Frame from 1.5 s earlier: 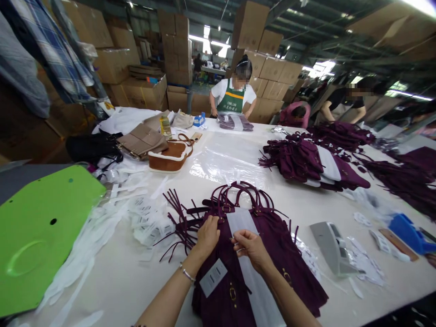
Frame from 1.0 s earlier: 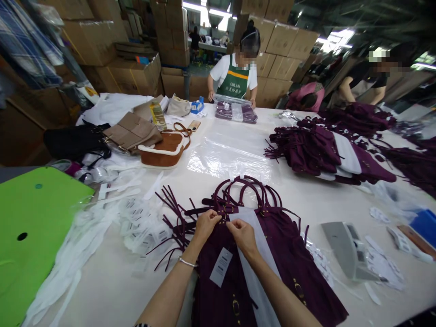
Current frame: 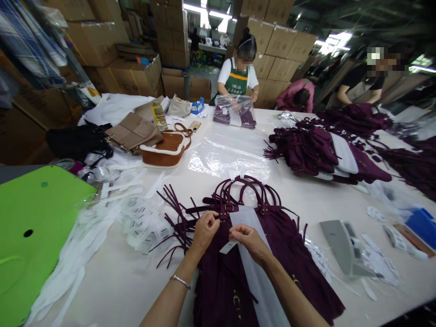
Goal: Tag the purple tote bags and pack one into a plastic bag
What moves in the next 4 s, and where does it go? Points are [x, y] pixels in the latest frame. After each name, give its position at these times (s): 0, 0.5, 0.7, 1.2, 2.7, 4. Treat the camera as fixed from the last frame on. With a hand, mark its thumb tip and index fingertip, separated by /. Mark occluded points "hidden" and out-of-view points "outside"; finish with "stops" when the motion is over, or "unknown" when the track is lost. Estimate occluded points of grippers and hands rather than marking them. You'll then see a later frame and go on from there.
grey barcode tag: [228, 246] [235, 234] [233, 231] [234, 235] [230, 238] [226, 226]
left hand: [217, 220]/[214, 227] [222, 218]/[221, 216] [224, 219]/[224, 221] [226, 219]/[227, 222] [225, 223]/[226, 226] [225, 223]/[225, 226]
right hand: [233, 233]/[232, 232] [237, 221]/[238, 222] [233, 220]/[233, 224] [231, 217]/[233, 215] [235, 228]/[236, 230] [230, 222]/[235, 221]

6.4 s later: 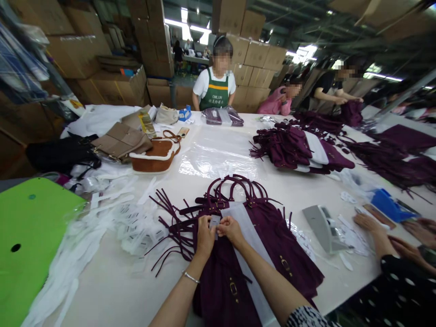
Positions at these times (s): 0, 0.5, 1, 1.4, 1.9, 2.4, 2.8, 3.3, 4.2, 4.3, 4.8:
grey barcode tag: [215, 223] [212, 241] [214, 237] stops
small white tag in clear sleeve: hidden hidden hidden hidden [334, 262] [338, 285] outside outside [229, 246] [228, 246] [221, 247]
left hand: [212, 226]/[213, 220] [214, 244]/[213, 233] [219, 251]/[215, 242] [216, 248]/[209, 240] unknown
right hand: [215, 224]/[222, 223] [289, 263]/[287, 263] [334, 260]/[327, 259] [338, 266]/[331, 265] [361, 258]/[363, 263] [383, 298]/[365, 289] outside/[340, 325] [276, 287]/[266, 273] [218, 215]/[219, 218] [216, 215]/[218, 219] [215, 214]/[215, 217]

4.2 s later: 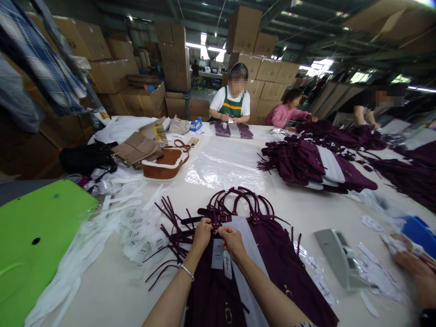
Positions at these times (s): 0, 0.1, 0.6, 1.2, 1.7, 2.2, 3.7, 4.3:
small white tag in clear sleeve: [228, 264] [226, 265] [219, 265] [210, 255] [207, 243] [203, 239] [203, 230] [206, 222]
left hand: [209, 225]/[212, 221] [209, 226]/[211, 224] [214, 226]/[216, 226] [207, 226]/[208, 228] [203, 222]/[202, 225] [202, 223]/[199, 222] [199, 220]/[200, 218] [202, 223]/[202, 219]
right hand: [218, 229]/[220, 232] [217, 229]/[218, 233] [215, 228]/[216, 231] [212, 234]/[215, 230] [214, 229]/[215, 226] [207, 225]/[206, 223] [204, 230]/[204, 230] [206, 220]/[208, 224]

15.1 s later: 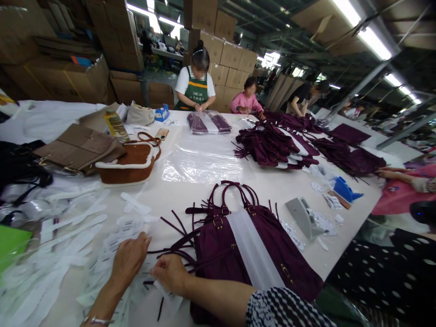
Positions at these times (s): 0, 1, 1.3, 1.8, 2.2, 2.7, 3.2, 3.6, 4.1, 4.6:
grey barcode tag: [162, 289] [212, 286] [228, 285] [226, 309] [229, 310] [231, 317] [229, 296] [234, 297] [219, 319] outside
grey barcode tag: hidden hidden hidden outside outside outside [217, 325] outside outside outside
left hand: [148, 240]/[145, 239] [123, 228]/[123, 234] [150, 243]/[149, 237] [227, 301]/[222, 302] [228, 305]/[218, 316] [226, 295]/[225, 300] [213, 301]/[207, 309] outside [200, 300]/[200, 285] [206, 297]/[203, 281]

